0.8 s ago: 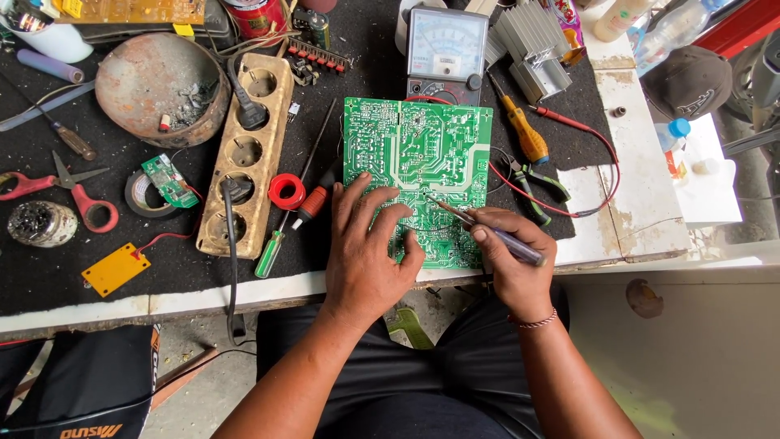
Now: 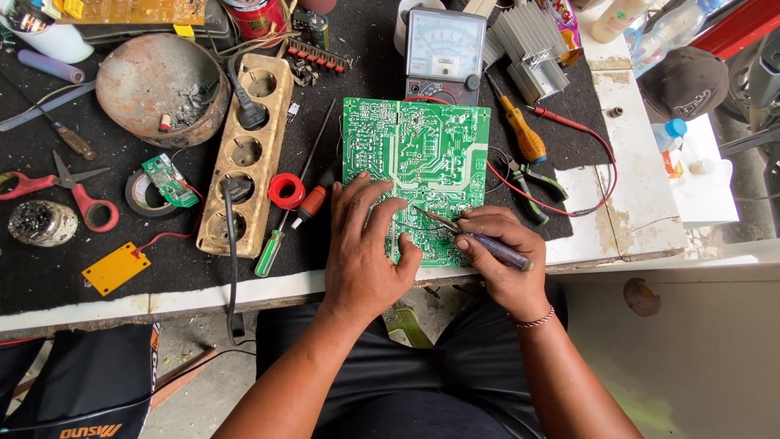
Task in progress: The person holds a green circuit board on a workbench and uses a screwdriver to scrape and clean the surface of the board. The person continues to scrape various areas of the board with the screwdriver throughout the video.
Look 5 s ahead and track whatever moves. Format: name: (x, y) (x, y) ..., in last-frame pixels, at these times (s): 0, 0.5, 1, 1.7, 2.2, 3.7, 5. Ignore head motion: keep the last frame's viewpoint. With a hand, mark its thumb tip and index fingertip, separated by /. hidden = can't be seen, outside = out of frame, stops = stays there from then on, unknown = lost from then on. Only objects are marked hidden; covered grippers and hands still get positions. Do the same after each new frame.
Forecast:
screwdriver with translucent purple handle: (477, 239) (485, 238) (495, 233) (547, 224) (523, 220) (480, 257) (475, 253)
left hand: (400, 235)/(405, 205) (398, 235)/(405, 204) (407, 233)/(407, 209) (417, 236)/(410, 210) (416, 235)/(411, 211) (418, 230)/(415, 206) (420, 228)/(414, 209)
right hand: (457, 241)/(463, 229) (463, 238)/(466, 227) (487, 225)/(484, 216) (562, 212)/(535, 189) (511, 214)/(500, 195) (450, 237)/(456, 230) (448, 234)/(454, 229)

